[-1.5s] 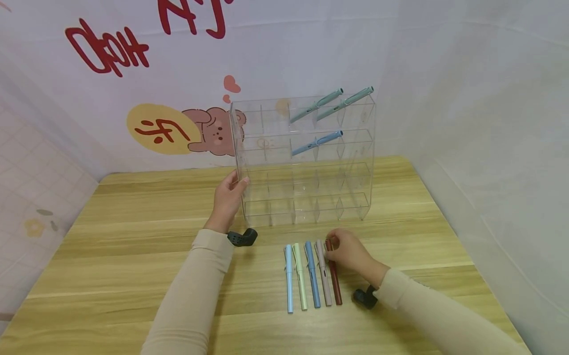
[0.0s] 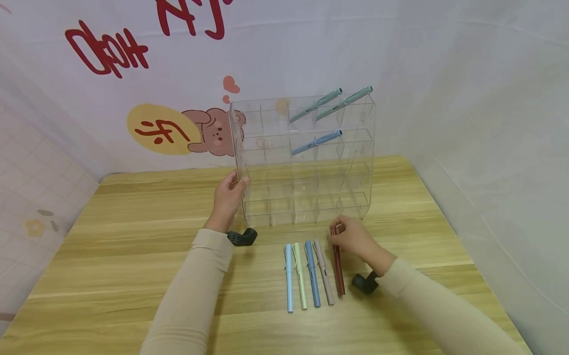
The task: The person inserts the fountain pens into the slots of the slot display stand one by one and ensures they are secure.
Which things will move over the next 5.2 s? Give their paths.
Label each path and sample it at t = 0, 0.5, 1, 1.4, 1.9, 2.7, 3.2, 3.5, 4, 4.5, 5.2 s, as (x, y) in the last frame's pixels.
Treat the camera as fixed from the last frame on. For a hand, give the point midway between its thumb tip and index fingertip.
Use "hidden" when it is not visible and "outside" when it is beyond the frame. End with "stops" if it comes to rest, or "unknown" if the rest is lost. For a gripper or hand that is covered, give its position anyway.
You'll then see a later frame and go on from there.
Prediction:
dark red fountain pen: (338, 261) (339, 243) (348, 216) (357, 192) (370, 159) (374, 131) (357, 133) (351, 135) (346, 139) stops
right hand: (330, 235) (338, 216) (355, 190) (374, 169) (396, 140) (403, 118) (382, 119) (374, 121) (365, 126) stops

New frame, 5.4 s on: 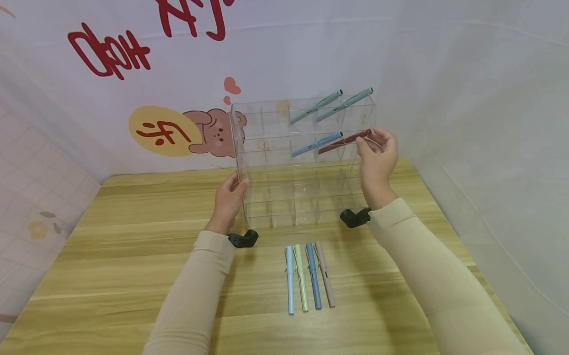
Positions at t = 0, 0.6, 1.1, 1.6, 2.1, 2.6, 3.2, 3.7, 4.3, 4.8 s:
pinkish gray fountain pen: (325, 274) (325, 274) (325, 274) (325, 274) (325, 274) (325, 274) (327, 273) (327, 274) (327, 267) (332, 248)
right hand: (368, 132) (364, 166) (349, 193) (332, 215) (324, 230) (320, 243) (317, 249) (316, 251) (322, 244) (331, 219)

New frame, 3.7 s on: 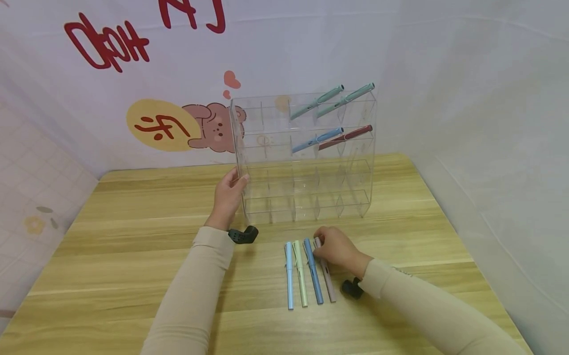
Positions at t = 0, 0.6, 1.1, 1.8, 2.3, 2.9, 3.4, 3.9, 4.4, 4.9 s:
pinkish gray fountain pen: (325, 270) (326, 264) (331, 244) (336, 202) (339, 176) (338, 166) (327, 168) (320, 171) stops
right hand: (315, 247) (321, 240) (331, 215) (348, 176) (360, 158) (362, 155) (350, 161) (340, 165) (335, 166) (335, 166)

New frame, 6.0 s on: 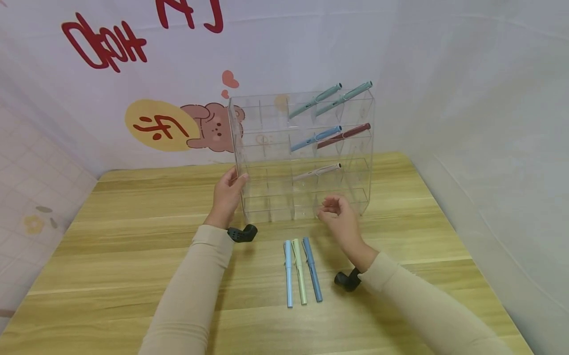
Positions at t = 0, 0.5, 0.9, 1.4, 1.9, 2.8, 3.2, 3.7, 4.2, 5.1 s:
medium blue fountain pen: (313, 269) (313, 269) (313, 269) (313, 269) (313, 268) (315, 263) (317, 249) (326, 228) (344, 200) (369, 162)
right hand: (321, 208) (311, 229) (306, 240) (303, 247) (304, 246) (307, 239) (313, 224) (330, 201) (358, 177) (395, 147)

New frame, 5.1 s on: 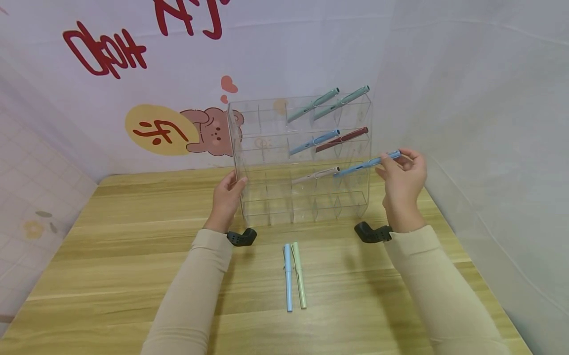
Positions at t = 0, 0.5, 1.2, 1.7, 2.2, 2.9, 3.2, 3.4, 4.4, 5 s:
medium blue fountain pen: (367, 165) (359, 165) (346, 171) stops
right hand: (393, 150) (383, 156) (366, 163) (361, 164) (360, 165) (367, 174) (354, 192) (344, 200) (304, 238) (293, 250)

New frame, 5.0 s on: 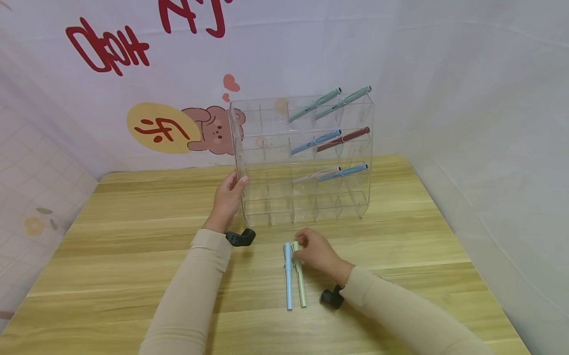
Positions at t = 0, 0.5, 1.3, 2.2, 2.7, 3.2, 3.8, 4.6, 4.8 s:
pale yellow-green fountain pen: (300, 274) (300, 274) (304, 273) (313, 250) (318, 227) (321, 209) (325, 198) (322, 200) (319, 202)
right hand: (294, 249) (293, 251) (294, 253) (310, 222) (325, 202) (338, 189) (347, 186) (341, 193) (337, 195)

